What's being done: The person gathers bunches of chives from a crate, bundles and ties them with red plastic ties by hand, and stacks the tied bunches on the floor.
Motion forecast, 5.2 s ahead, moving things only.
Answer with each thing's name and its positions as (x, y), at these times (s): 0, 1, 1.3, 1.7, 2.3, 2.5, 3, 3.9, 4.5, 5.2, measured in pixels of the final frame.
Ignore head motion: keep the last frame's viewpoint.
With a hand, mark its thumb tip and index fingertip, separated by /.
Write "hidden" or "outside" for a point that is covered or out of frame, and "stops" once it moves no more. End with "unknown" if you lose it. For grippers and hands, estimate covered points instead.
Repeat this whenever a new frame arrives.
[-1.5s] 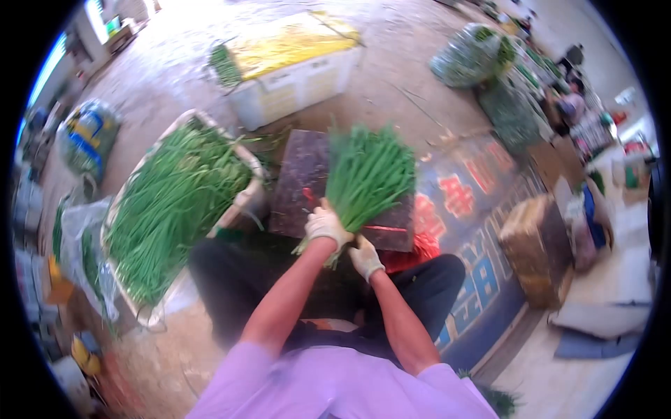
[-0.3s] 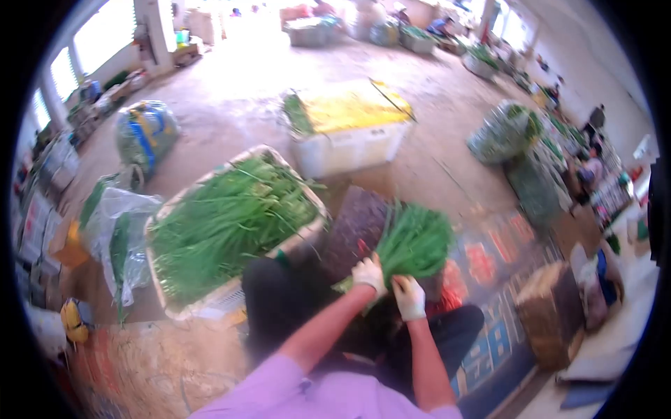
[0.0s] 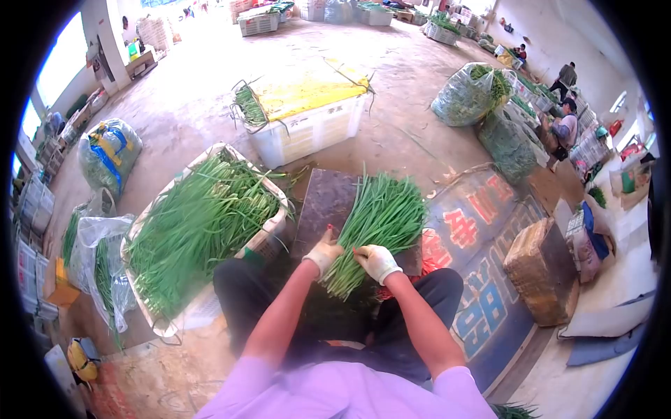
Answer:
large bunch of green chives: (375, 225) (381, 225) (379, 226) (378, 225) (375, 225) (374, 222) (372, 225) (360, 228) (346, 229) (334, 217)
red plastic tie: (333, 230) (348, 245) (345, 244) (346, 243) (348, 241) (348, 239) (347, 243) (344, 252) (340, 248) (333, 230)
left hand: (344, 249)/(333, 233) (344, 245)/(343, 242) (342, 243)/(341, 243) (343, 247)/(342, 243) (348, 238)/(348, 237) (348, 237)/(347, 237) (353, 242)/(352, 242) (349, 263)/(350, 254) (341, 260)/(346, 253) (322, 245)/(334, 242)
right hand: (356, 257)/(358, 254) (347, 245)/(347, 242) (346, 247)/(348, 245) (346, 245)/(347, 244) (349, 243)/(352, 243) (349, 245)/(351, 240) (352, 255)/(352, 253) (374, 248)/(380, 248) (359, 250)/(348, 252) (380, 294)/(373, 294)

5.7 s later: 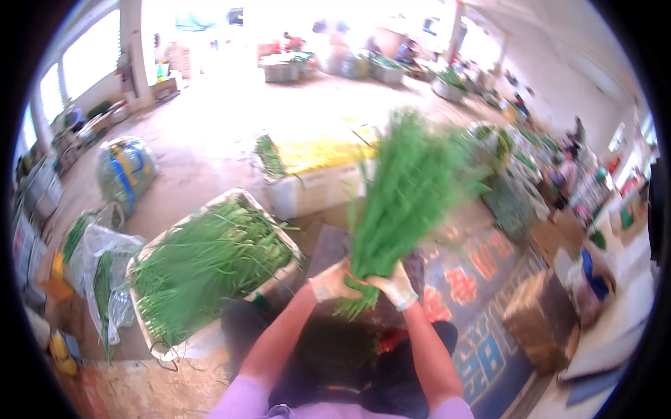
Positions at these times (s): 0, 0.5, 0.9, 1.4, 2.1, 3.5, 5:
large bunch of green chives: (396, 215) (375, 274) (377, 250) (372, 269) (369, 267) (364, 269) (362, 270)
left hand: (360, 297)/(365, 257) (358, 282)/(368, 275) (355, 270)/(366, 266) (368, 288)/(350, 263) (338, 282)/(342, 290) (349, 302)/(337, 286) (348, 306)/(343, 292)
right hand: (368, 276)/(375, 251) (367, 294)/(368, 278) (361, 288)/(360, 273) (367, 300)/(369, 301) (340, 303)/(351, 305) (378, 367)/(376, 361) (367, 306)/(368, 306)

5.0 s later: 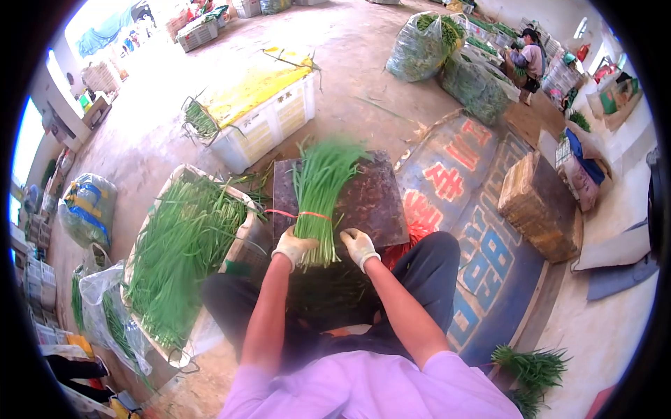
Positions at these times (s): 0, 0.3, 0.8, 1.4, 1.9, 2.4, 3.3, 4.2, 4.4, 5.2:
large bunch of green chives: (320, 197) (316, 201) (313, 199) (307, 196) (313, 198) (307, 198) stops
red plastic tie: (312, 215) (312, 219) (308, 217) (302, 211) (306, 218) (302, 219) stops
few loose chive stalks: hidden hidden hidden hidden hidden (414, 179) (327, 352) (339, 114) stops
single chive stalk: hidden hidden hidden hidden hidden hidden hidden hidden (310, 267) (369, 103)
left hand: (318, 241)/(309, 227) (315, 244)/(312, 233) (315, 240)/(312, 230) (295, 236)/(306, 232) (319, 234)/(283, 221) (317, 235)/(282, 220) stops
right hand: (340, 234)/(343, 232) (331, 243)/(334, 244) (318, 251)/(319, 247) (328, 241)/(329, 234) (323, 246)/(326, 246) (428, 201)/(411, 193) (339, 379)/(343, 367) (310, 260)/(323, 257) (307, 273)/(313, 277) (372, 146)/(366, 168)

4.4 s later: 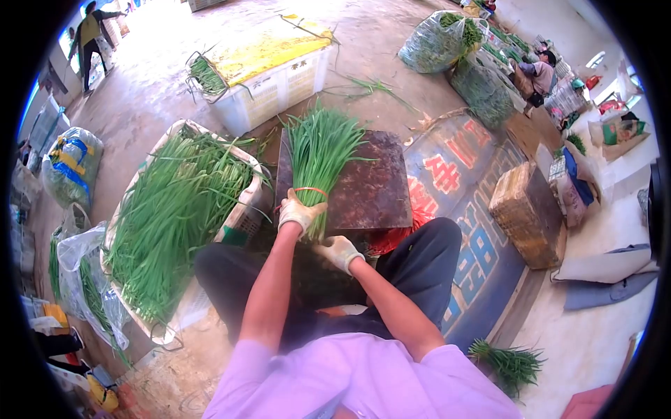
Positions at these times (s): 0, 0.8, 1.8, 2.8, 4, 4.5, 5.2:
large bunch of green chives: (317, 170) (316, 169) (320, 167) (356, 178) (345, 177) (336, 179) (337, 177)
red plastic tie: (310, 190) (309, 190) (315, 191) (304, 190) hidden hidden (309, 172)
single chive stalk: (318, 241) (457, 86) hidden hidden hidden hidden hidden
left hand: (326, 209)/(287, 189) (326, 213)/(287, 188) (325, 218)/(290, 188) (330, 225)/(322, 206) (324, 198)/(325, 203) (319, 205)/(316, 200) (315, 206)/(313, 202)
right hand: (314, 247)/(318, 252) (453, 125)/(436, 145) (336, 204)/(336, 203) (304, 189)/(311, 189) (325, 156)/(335, 166) (309, 158)/(318, 169) (310, 186)/(310, 184)

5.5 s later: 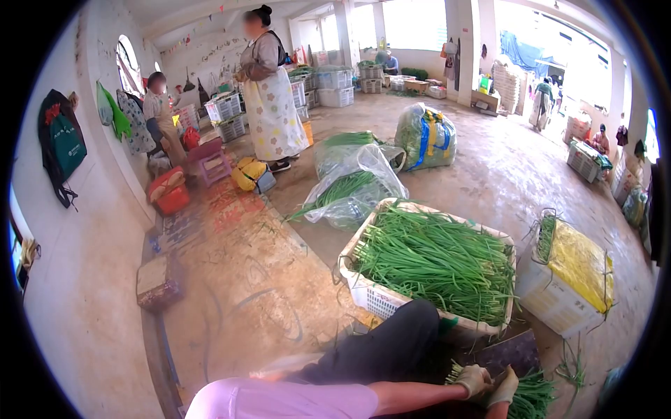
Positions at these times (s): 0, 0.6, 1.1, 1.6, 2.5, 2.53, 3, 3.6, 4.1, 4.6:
large bunch of green chives: (512, 388) (512, 388) (522, 383) (506, 380) (534, 390) (534, 389) hidden hidden hidden hidden
left hand: (489, 385)/(486, 383) (491, 394)/(491, 392) (476, 400)/(483, 382) (472, 404)/(483, 387) outside/(491, 407) (475, 418)/(497, 402) unknown
right hand: (510, 366)/(505, 374) (514, 367)/(507, 365) (508, 366)/(500, 378) (526, 370)/(525, 368) (532, 394)/(536, 387) (531, 393)/(538, 386) unknown

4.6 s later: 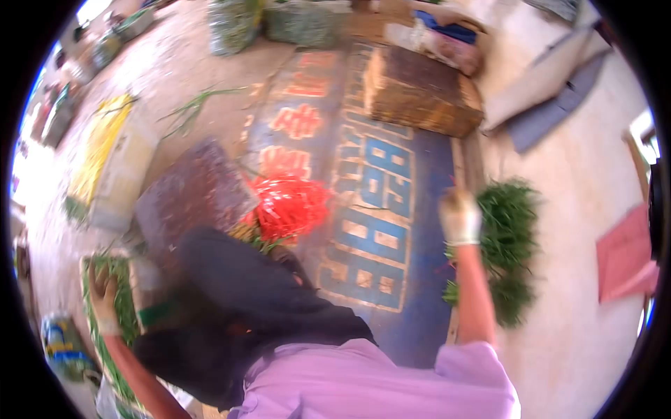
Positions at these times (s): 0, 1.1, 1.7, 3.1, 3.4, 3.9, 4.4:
small bunch of green chives: hidden hidden hidden hidden (98, 321) (99, 326) (119, 358)
left hand: (109, 280)/(94, 261) outside (135, 395)/(132, 393) (103, 337)/(99, 334) (111, 308)/(89, 306) (109, 315)/(97, 313) (129, 337)/(118, 328)
right hand: (450, 198)/(460, 188) (120, 303)/(111, 299) (169, 261)/(167, 254) (161, 273)/(162, 269) (159, 273)/(162, 269) (159, 274)/(163, 269) (145, 295)/(143, 288)

